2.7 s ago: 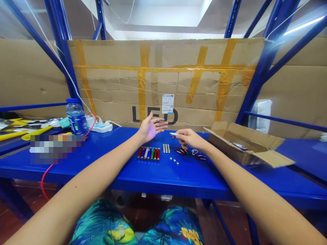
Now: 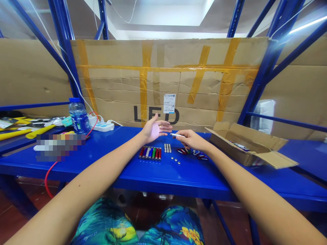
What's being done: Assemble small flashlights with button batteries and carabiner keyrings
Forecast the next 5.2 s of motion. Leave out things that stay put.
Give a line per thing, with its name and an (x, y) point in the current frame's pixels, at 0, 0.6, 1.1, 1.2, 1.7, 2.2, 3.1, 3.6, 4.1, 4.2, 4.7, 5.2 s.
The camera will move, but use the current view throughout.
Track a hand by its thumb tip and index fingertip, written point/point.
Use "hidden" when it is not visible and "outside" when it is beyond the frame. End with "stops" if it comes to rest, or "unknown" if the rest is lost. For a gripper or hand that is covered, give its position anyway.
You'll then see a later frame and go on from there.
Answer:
silver mini flashlight: (176, 135) (177, 134) (179, 133) (179, 133) (177, 133) (170, 130) (166, 137) (167, 140) (167, 142) stops
left hand: (158, 113)/(170, 124) (158, 113)/(170, 124) (158, 113)/(170, 124) (158, 113)/(170, 124) (158, 113)/(170, 124) (171, 132)/(170, 130) (161, 137)/(162, 136) (161, 140)/(163, 140) (163, 142)/(164, 141) stops
right hand: (175, 137)/(175, 141) (176, 136)/(177, 140) (180, 134)/(178, 139) (179, 134)/(179, 139) (179, 134)/(178, 139) (171, 130)/(173, 136) (174, 137)/(172, 138) (178, 141)/(170, 139) (173, 142)/(172, 143) stops

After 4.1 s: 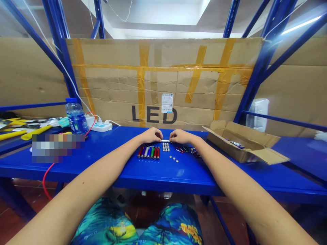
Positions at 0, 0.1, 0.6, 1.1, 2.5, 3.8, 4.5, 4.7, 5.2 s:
red mini flashlight: (158, 153) (158, 153) (158, 153) (158, 153) (158, 152) (175, 137) (171, 134) (172, 133) (175, 133)
silver button battery: (171, 157) (171, 157) (171, 157) (171, 157) hidden (170, 156) (169, 128) (170, 129) hidden
left hand: (161, 141)/(162, 140) (161, 142)/(163, 140) (161, 141)/(163, 140) (161, 141)/(163, 140) (157, 130)/(157, 132) (168, 157)/(169, 156) (168, 130)/(171, 130) (167, 132)/(170, 133) (173, 160)/(177, 161)
right hand: (171, 141)/(170, 142) (171, 141)/(170, 142) (172, 141)/(170, 142) (172, 141)/(170, 142) (158, 157)/(165, 154) (174, 137)/(174, 138) (169, 133)/(168, 134) (172, 134)/(171, 134) (176, 135)/(171, 136)

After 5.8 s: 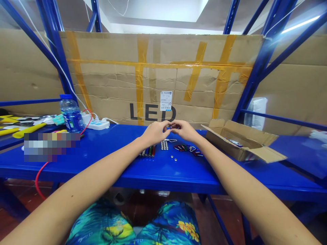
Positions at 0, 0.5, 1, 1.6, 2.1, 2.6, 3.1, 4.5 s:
silver button battery: (172, 157) (172, 157) (172, 157) (172, 156) (167, 127) hidden hidden hidden
left hand: (169, 130)/(172, 125) (167, 131)/(172, 129) (169, 146)/(172, 148) (169, 157)/(170, 157) (165, 128)/(167, 129) (165, 128)/(169, 128) (174, 159)/(179, 158) (166, 131)/(167, 129)

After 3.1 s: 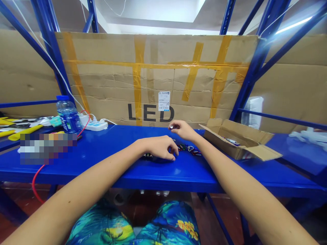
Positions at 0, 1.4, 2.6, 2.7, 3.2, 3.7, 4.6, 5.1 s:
red mini flashlight: (173, 127) (167, 129) (150, 126) (149, 127) (150, 127) (155, 123) (157, 125) (158, 127)
small flashlight end cap: hidden hidden hidden (154, 142) (159, 124) (160, 123) (160, 124) (160, 126)
left hand: (173, 159)/(178, 159) (165, 131)/(166, 129) (150, 124)/(151, 123) (150, 124)/(152, 123) (152, 122)/(154, 121) (157, 124)/(159, 123) (160, 126)/(159, 127) (158, 127)/(159, 131)
right hand: (172, 131)/(170, 130) (166, 134)/(164, 133) (161, 136)/(156, 138) (158, 140)/(154, 142) (161, 125)/(159, 126) (161, 123)/(160, 124) (161, 126)/(159, 129) (163, 127)/(161, 131)

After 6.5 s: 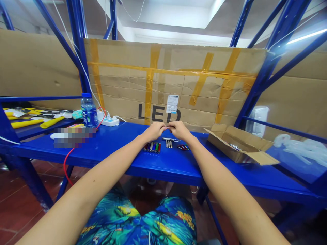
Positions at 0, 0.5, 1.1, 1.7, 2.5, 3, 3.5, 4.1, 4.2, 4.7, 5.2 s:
red mini flashlight: (167, 127) (166, 124) (161, 121) (160, 123) (170, 126) stops
red carabiner keyring: hidden hidden hidden (176, 146) (178, 131) (179, 132) (175, 128) (173, 128) (173, 128) (175, 128) (175, 133)
left hand: (167, 128)/(165, 132) (167, 124)/(168, 125) (161, 118)/(161, 119) (159, 118)/(159, 120) (173, 128)/(172, 130) (171, 128)/(171, 129) (170, 127)/(171, 125) (170, 128)/(169, 128) (170, 127)/(169, 128) (168, 125)/(167, 125) (171, 126)/(171, 125)
right hand: (169, 128)/(169, 132) (168, 124)/(168, 126) (177, 138)/(181, 140) (179, 147)/(179, 148) (176, 129)/(177, 129) (174, 127)/(177, 127) (175, 126)/(175, 128) (172, 127)/(172, 130) (172, 127)/(172, 130) (175, 126)/(173, 128) (171, 127)/(170, 129)

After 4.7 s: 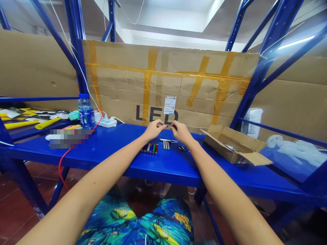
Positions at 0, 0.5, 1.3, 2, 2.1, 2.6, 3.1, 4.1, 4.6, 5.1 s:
red carabiner keyring: (172, 129) (172, 134) (173, 135) (174, 136) stops
left hand: (165, 126)/(164, 126) (168, 127)/(168, 127) (149, 110)/(163, 117) (150, 110)/(164, 120) (150, 110)/(164, 120) (151, 111)/(163, 120) (150, 111)/(163, 120) (151, 111)/(163, 120) (152, 111)/(164, 121) (161, 117)/(165, 122)

